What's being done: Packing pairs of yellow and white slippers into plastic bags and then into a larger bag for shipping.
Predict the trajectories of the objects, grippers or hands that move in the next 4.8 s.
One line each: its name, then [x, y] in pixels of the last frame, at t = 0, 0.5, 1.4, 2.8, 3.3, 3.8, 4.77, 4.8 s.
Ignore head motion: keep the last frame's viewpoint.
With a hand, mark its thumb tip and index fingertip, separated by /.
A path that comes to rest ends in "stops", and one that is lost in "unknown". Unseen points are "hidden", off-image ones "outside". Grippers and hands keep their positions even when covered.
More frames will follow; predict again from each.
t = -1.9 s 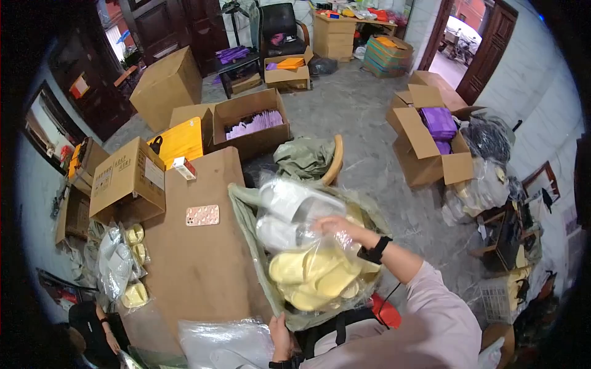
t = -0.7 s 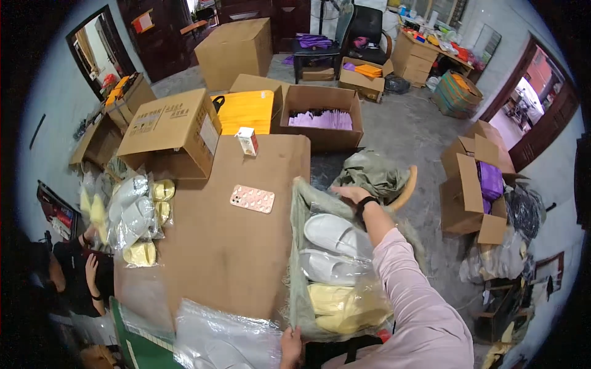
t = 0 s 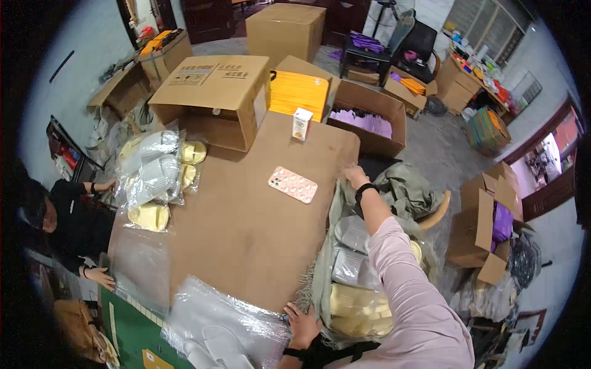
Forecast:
green woven sack: [362, 268] [358, 283] [382, 321] [402, 303] [396, 305] [390, 305] [378, 325] [374, 326]
bagged pair of white slippers: [354, 252] [354, 252] [393, 287] [396, 278] [389, 279] [385, 281] [384, 295] [382, 295]
left hand: [320, 320]/[309, 304] [317, 320]/[307, 306] [303, 363]/[304, 359] [284, 349]/[297, 334] [285, 349]/[296, 334] [309, 360]/[297, 349] outside/[300, 366] [308, 368]/[298, 365]
right hand: [340, 170]/[349, 169] [319, 222]/[315, 218] [450, 286]/[455, 277] [468, 282]/[468, 281] [468, 278]/[467, 273] [461, 267]/[460, 264] [407, 339]/[411, 334] [403, 343]/[408, 337]

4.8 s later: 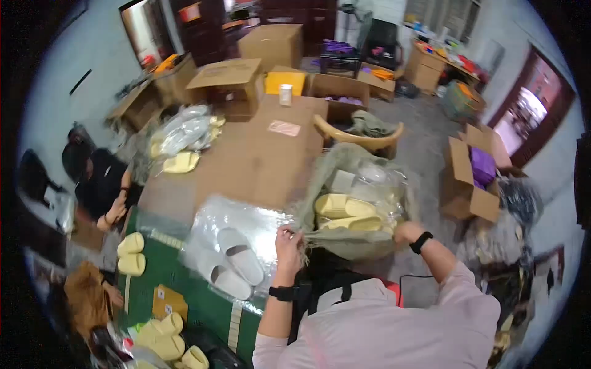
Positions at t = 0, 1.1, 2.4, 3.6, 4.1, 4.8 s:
green woven sack: [356, 203] [343, 196] stops
pair of white slippers: [231, 264] [229, 260] [280, 246] [289, 264] stops
left hand: [302, 232]/[293, 229] [288, 281]/[283, 270] [270, 285]/[266, 284] [258, 283]/[255, 283] [268, 286]/[266, 285] [268, 287]/[267, 285]
right hand: [396, 242]/[400, 238] [228, 269]/[226, 257] [282, 241]/[276, 239] [292, 259]/[284, 260] stops

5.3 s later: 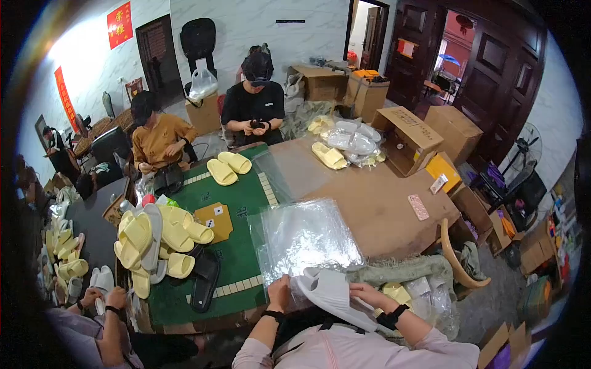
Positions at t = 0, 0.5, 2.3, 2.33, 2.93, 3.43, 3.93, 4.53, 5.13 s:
pair of white slippers: [334, 295] [334, 290] [343, 294] [343, 294] [344, 294] [338, 276] [338, 266] [336, 250] [355, 226]
clear plastic bag: [305, 244] [299, 246] [300, 243] [300, 243] [291, 240] [303, 242] [315, 250] [329, 253] [353, 232]
left hand: [287, 283]/[286, 283] [288, 276]/[289, 270] [281, 257]/[280, 257] [280, 256]/[279, 256] [282, 260]/[282, 256] [299, 263]/[301, 253] [326, 279]/[335, 267] [355, 306]/[369, 297] [314, 286]/[310, 272]
right hand: [349, 292]/[341, 290] [347, 296]/[342, 288] [356, 295]/[348, 290] [356, 295]/[349, 290] [358, 295]/[350, 291] [348, 282]/[345, 278] [334, 279]/[336, 272] [335, 256]/[339, 249] [370, 261]/[369, 253]

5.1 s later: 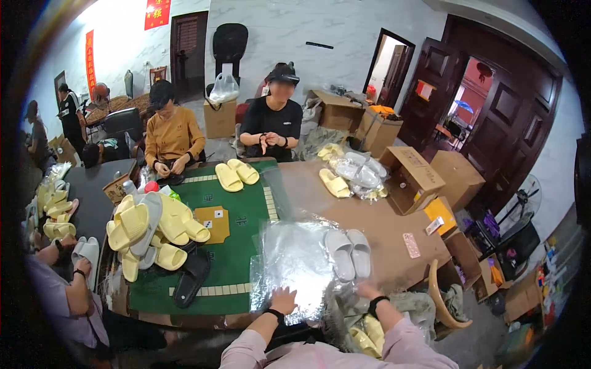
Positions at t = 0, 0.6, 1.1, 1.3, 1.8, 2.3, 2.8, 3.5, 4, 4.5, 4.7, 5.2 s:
yellow slipper: [128, 226] [128, 226] [128, 226] [128, 226] [128, 226] [128, 226] [128, 226] [128, 226] [123, 230] [139, 232] [138, 220] [281, 254]
yellow slipper: hidden hidden hidden hidden hidden hidden hidden hidden hidden [129, 249] [132, 233] [279, 267]
left hand: [294, 306]/[292, 291] [281, 314]/[281, 302] [267, 321]/[269, 308] [265, 320]/[268, 309] [264, 322]/[268, 313] [252, 299]/[254, 292] [267, 315]/[267, 310] [252, 305]/[252, 296] [147, 240]/[128, 232] [144, 232]/[134, 231] [146, 220]/[140, 217] [279, 264]/[270, 256]
right hand: [353, 289]/[352, 281] [295, 303]/[297, 287] [291, 285]/[294, 269] [302, 272]/[311, 262] [290, 314]/[288, 308] [287, 328]/[288, 319] [288, 315]/[283, 301] [281, 318]/[271, 303] [279, 315]/[274, 304] [272, 315]/[280, 292] [272, 316]/[279, 292] [275, 317]/[275, 306]

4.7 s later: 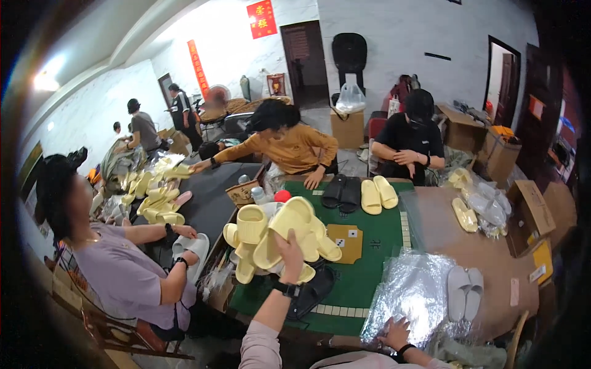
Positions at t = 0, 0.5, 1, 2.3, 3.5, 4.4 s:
yellow slipper: [284, 231] [418, 287] [412, 297] [412, 297] [405, 296] [403, 297]
yellow slipper: [279, 245] [414, 299] [438, 316] [438, 316] [438, 316] [430, 297]
left hand: [293, 231]/[285, 226] [413, 296]/[406, 286] [387, 327]/[382, 317] [381, 343]/[392, 330] [377, 343]/[390, 330] [376, 340]/[388, 330]
right hand: [377, 339]/[394, 318] [379, 341]/[382, 330] [392, 335]/[394, 332] [402, 333]/[410, 324] [407, 306]/[413, 295] [408, 307]/[408, 302]

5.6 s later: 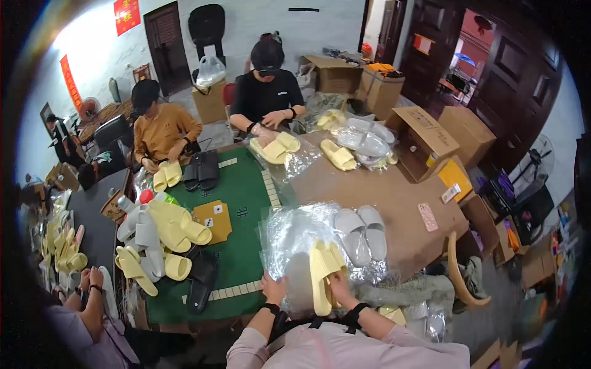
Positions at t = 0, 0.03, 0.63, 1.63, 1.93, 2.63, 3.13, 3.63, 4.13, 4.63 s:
stack of clear plastic bags: [300, 254] [301, 253] [294, 247] [261, 253] [263, 254] stops
yellow slipper: [320, 277] [323, 277] [317, 281] [308, 284] [311, 284] [332, 274] [315, 310] [315, 302] [298, 289] [286, 266]
yellow slipper: [335, 269] [338, 270] [334, 274] [327, 275] [328, 272] [341, 271] [313, 297] [326, 275] [321, 268] [310, 253]
clear plastic bag: hidden hidden hidden [265, 251] [266, 251] [272, 254] [273, 254] [268, 252] [272, 255] [282, 261]
left hand: [287, 277]/[265, 271] [288, 275]/[265, 270] [281, 267]/[277, 270] [282, 307]/[281, 286] [273, 293]/[272, 282] [278, 293]/[278, 292] [282, 289]/[282, 282] [281, 277]/[283, 270] [296, 288]/[301, 279] [318, 297]/[323, 288]
right hand: [328, 275]/[329, 272] [331, 276]/[332, 273] [326, 279]/[325, 274] [316, 283]/[316, 279] [318, 282]/[318, 277] [340, 269]/[334, 268] [323, 307]/[316, 309] [320, 299]/[320, 295] [310, 295]/[312, 289] [296, 277]/[297, 269]

